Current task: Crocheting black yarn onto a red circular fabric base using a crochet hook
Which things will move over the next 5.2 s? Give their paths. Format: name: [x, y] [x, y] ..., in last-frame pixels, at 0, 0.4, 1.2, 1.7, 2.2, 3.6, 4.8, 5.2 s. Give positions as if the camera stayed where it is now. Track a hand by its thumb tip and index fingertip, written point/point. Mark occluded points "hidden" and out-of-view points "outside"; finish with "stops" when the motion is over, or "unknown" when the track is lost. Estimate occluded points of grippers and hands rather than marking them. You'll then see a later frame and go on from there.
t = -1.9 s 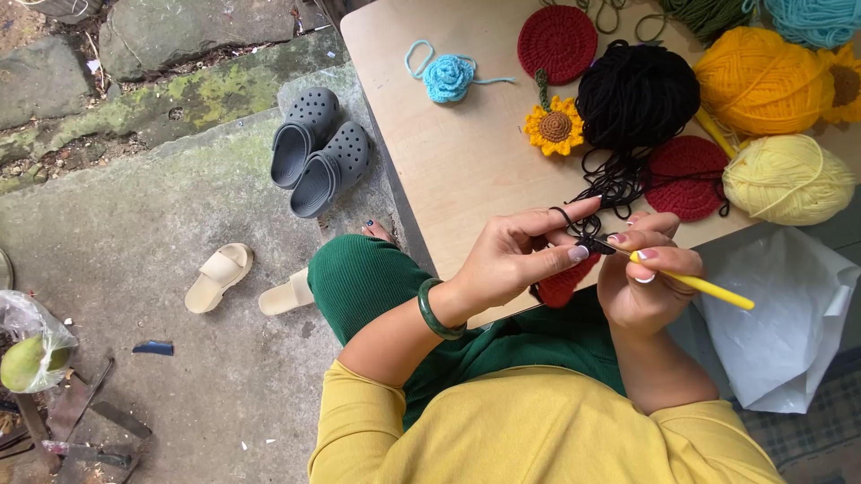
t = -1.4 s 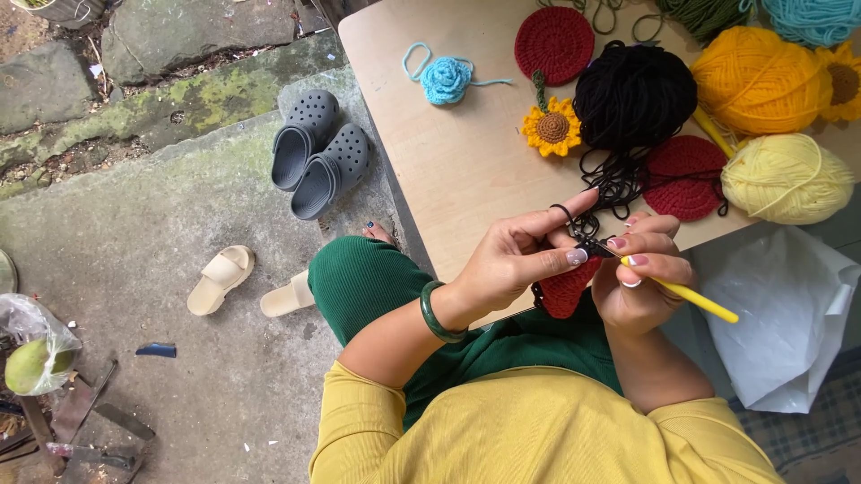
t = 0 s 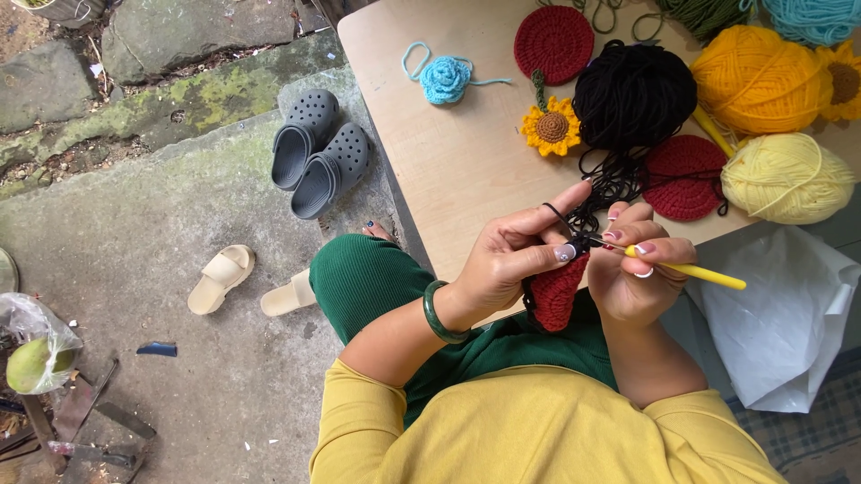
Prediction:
yellow-handled crochet hook: [673, 265] [680, 266] [696, 269] [681, 231] [656, 242] [662, 266] [645, 266] [650, 254]
red crocheted circle with black yarn edging: [554, 286] [547, 291] [541, 280] [547, 273] [553, 269] [543, 244] [554, 260] [556, 265]
left hand: [572, 259]/[575, 196] [569, 263]/[577, 204] [576, 259]/[593, 231] [580, 252]/[598, 210] [592, 249]/[589, 218] [577, 218]/[569, 200] [586, 246]/[586, 189] [587, 245]/[585, 185]
right hand: [637, 268]/[640, 260] [638, 276]/[640, 266] [640, 263]/[645, 262] [645, 238]/[639, 228] [625, 236]/[623, 229] [623, 243]/[626, 241] [605, 249]/[598, 240] [612, 239]/[606, 234]

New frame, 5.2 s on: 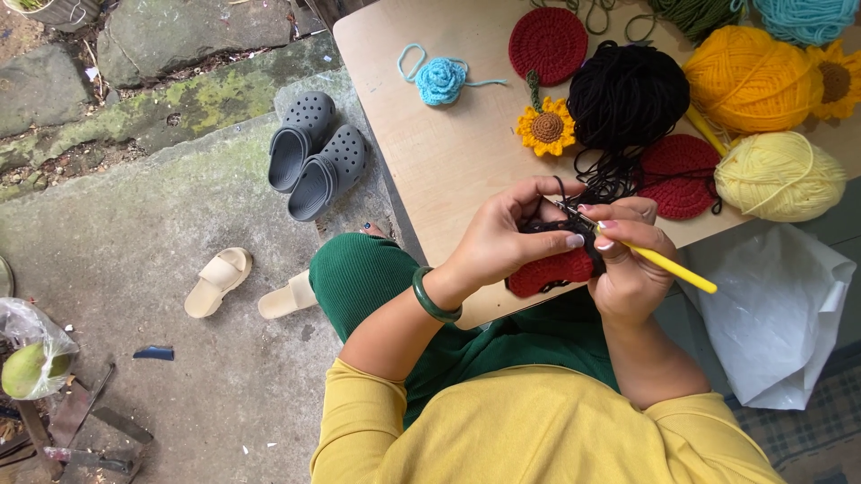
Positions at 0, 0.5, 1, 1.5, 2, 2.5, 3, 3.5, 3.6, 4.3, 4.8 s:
yellow-handled crochet hook: [643, 251] [640, 265] [640, 247] [655, 222] [664, 211] [606, 284] [669, 211] [610, 288] [600, 295] [653, 238] [668, 251]
red crocheted circle with black yarn edging: [550, 263] [563, 257] [561, 247] [548, 264] [541, 256] [542, 271] [553, 243] [544, 262] [548, 280] [533, 268] [533, 276]
left hand: [581, 243]/[579, 184] [585, 233]/[572, 164] [573, 236]/[563, 165] [571, 234]/[568, 169] [547, 245]/[568, 194] [561, 235]/[572, 174] [548, 238]/[578, 185] [573, 237]/[574, 177] [582, 247]/[581, 187] [559, 243]/[558, 182] [556, 250]/[569, 194]
right hand: [606, 237]/[600, 232] [604, 237]/[605, 232] [601, 231]/[596, 231] [638, 229]/[632, 224] [612, 229]/[608, 228] [584, 239]/[578, 257] [630, 224]/[624, 215] [573, 261]/[568, 263] [572, 261]/[571, 268] [624, 242]/[621, 241] [625, 249]/[630, 250]

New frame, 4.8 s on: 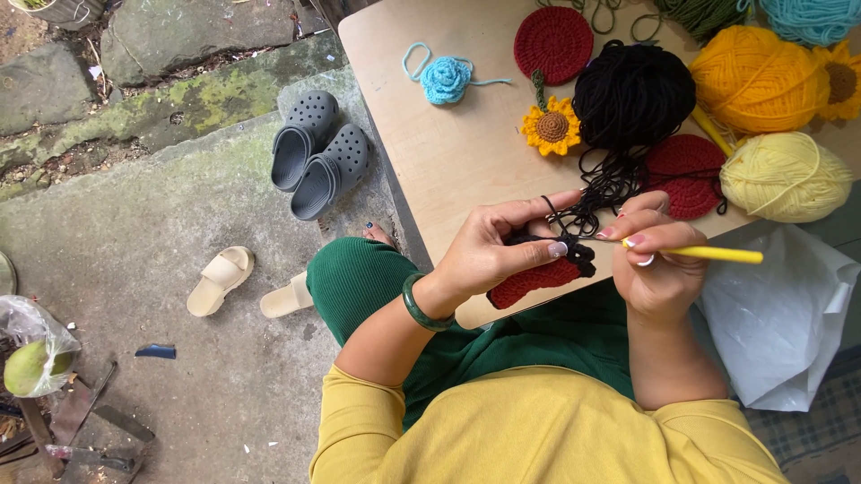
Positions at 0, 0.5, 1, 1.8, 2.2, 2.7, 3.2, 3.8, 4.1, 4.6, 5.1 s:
yellow-handled crochet hook: [674, 250] [669, 269] [680, 231] [657, 253] [684, 254] [679, 238] [679, 269] [690, 246] [642, 297] [687, 217] [624, 297]
red crocheted circle with black yarn edging: [538, 274] [541, 268] [545, 269] [557, 268] [550, 265] [554, 261] [566, 271] [553, 260] [575, 277] [559, 245] [576, 274]
left hand: [561, 249]/[575, 193] [563, 250]/[573, 189] [568, 252]/[582, 199] [576, 235]/[572, 185] [567, 232]/[572, 178] [572, 231]/[581, 189] [590, 252]/[598, 195] [572, 247]/[588, 200] [585, 252]/[606, 198] [583, 255]/[603, 206] [606, 253]/[612, 223]
right hand: [631, 248]/[636, 249] [631, 246]/[626, 265] [650, 240]/[644, 229] [622, 253]/[620, 244] [643, 243]/[651, 246] [644, 243]/[643, 232] [645, 269]/[643, 260] [630, 235]/[627, 241] [611, 255]/[610, 270] [656, 231]/[643, 225] [594, 264]/[601, 267]

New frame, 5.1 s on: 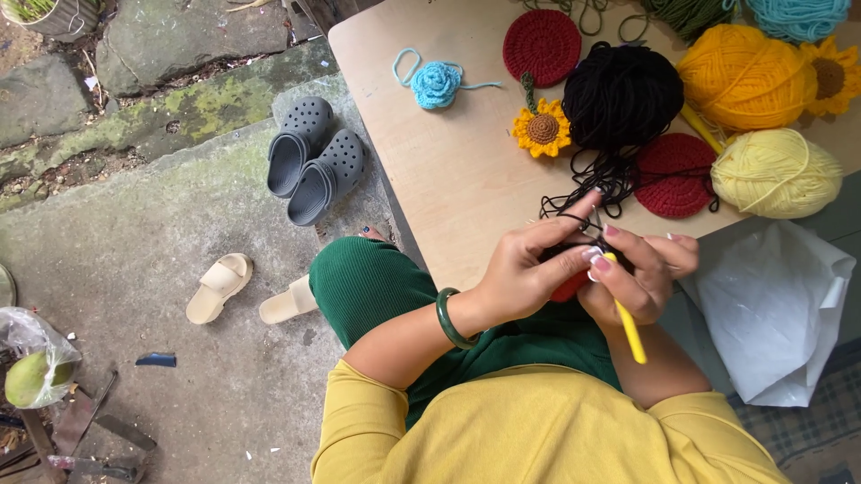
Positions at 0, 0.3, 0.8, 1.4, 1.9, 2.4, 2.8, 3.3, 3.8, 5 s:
yellow-handled crochet hook: [619, 298] [671, 255] [684, 248] [678, 259] [682, 266] [687, 245] [652, 266] [669, 254] [697, 245] [689, 225]
red crocheted circle with black yarn edging: [570, 277] [549, 279] [533, 283] [537, 283] [534, 284] [536, 283] [551, 268] [559, 277] [546, 277] [546, 281]
left hand: [600, 255]/[605, 225] [572, 260]/[582, 205] [557, 259]/[587, 219] [571, 262]/[591, 205] [569, 267]/[594, 218] [568, 265]/[595, 217] [583, 254]/[590, 202] [576, 249]/[577, 192] [569, 249]/[575, 246] [567, 257]/[591, 208]
right hand: [589, 266]/[595, 269] [635, 261]/[627, 255] [643, 255]/[641, 254] [632, 253]/[634, 256] [631, 259]/[633, 266] [646, 256]/[644, 247] [615, 255]/[606, 248] [635, 253]/[632, 247] [657, 250]/[657, 244] [652, 245]/[643, 238]

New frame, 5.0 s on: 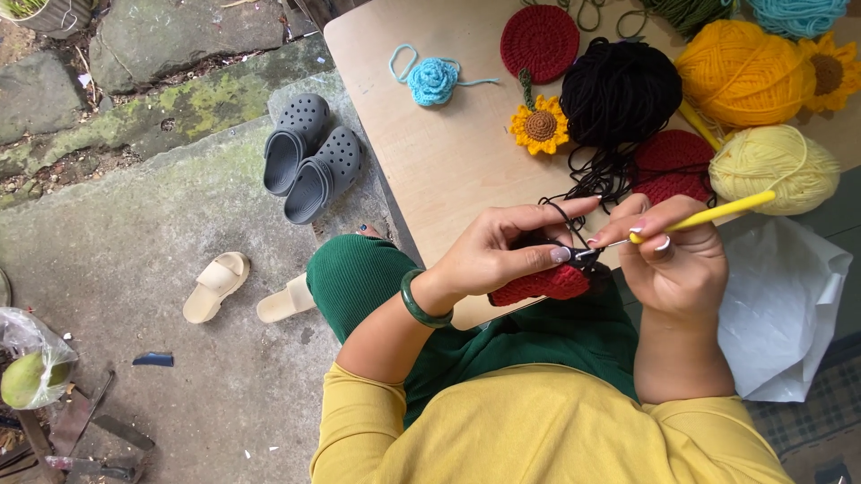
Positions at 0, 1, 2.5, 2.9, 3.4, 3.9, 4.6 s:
yellow-handled crochet hook: [686, 222] [702, 237] [686, 242] [692, 247] [688, 251] [683, 231] [673, 234]
red crocheted circle with black yarn edging: [543, 278] [549, 276] [544, 270] [540, 274] [537, 279] [562, 259] [549, 270]
left hand: [564, 255]/[589, 205] [567, 256]/[595, 218] [572, 252]/[589, 186] [565, 254]/[584, 238] [557, 259]/[598, 202] [573, 253]/[601, 194] [582, 257]/[598, 188]
right hand: [649, 241]/[640, 235] [650, 248]/[644, 245] [645, 248]/[644, 244] [650, 249]/[647, 248] [643, 257]/[638, 256] [650, 234]/[640, 229] [644, 239]/[631, 233]

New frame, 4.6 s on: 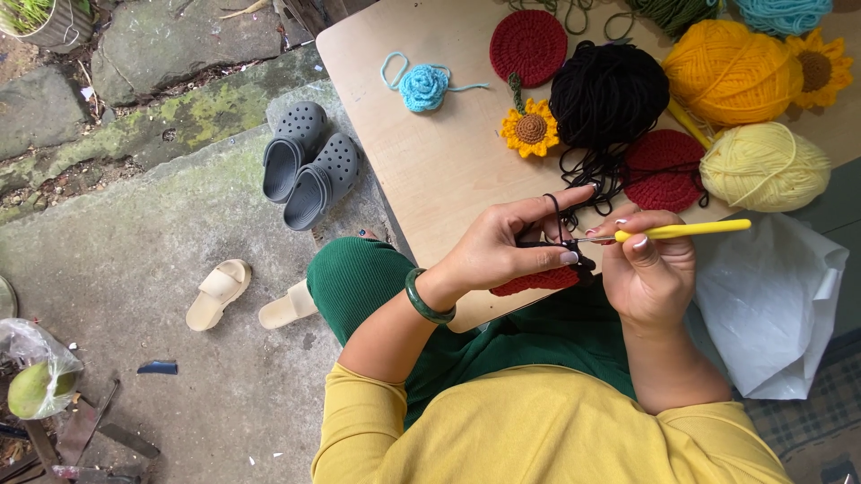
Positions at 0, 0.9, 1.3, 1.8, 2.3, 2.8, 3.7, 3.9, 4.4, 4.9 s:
yellow-handled crochet hook: [665, 233] [685, 256] [670, 228] [631, 310] [680, 266] [656, 242] [664, 212] [671, 220] [637, 291] [694, 228]
red crocheted circle with black yarn edging: [542, 272] [537, 287] [548, 274] [554, 292] [539, 279] [553, 267] [535, 281] [536, 283] [556, 279] [552, 265]
left hand: [574, 258]/[588, 188] [569, 276]/[566, 262] [574, 267]/[594, 196] [591, 272]/[595, 194] [573, 265]/[584, 193] [579, 253]/[584, 186] [561, 263]/[588, 206] [562, 262]/[590, 211] [577, 252]/[589, 176] [559, 256]/[587, 222]
right hand: [636, 239]/[623, 232] [633, 254]/[635, 267] [636, 242]/[627, 234] [581, 287]/[600, 294] [640, 273]/[631, 267] [621, 247]/[623, 237] [635, 237]/[619, 233] [625, 244]/[614, 242] [606, 260]/[606, 269] [647, 244]/[638, 238]

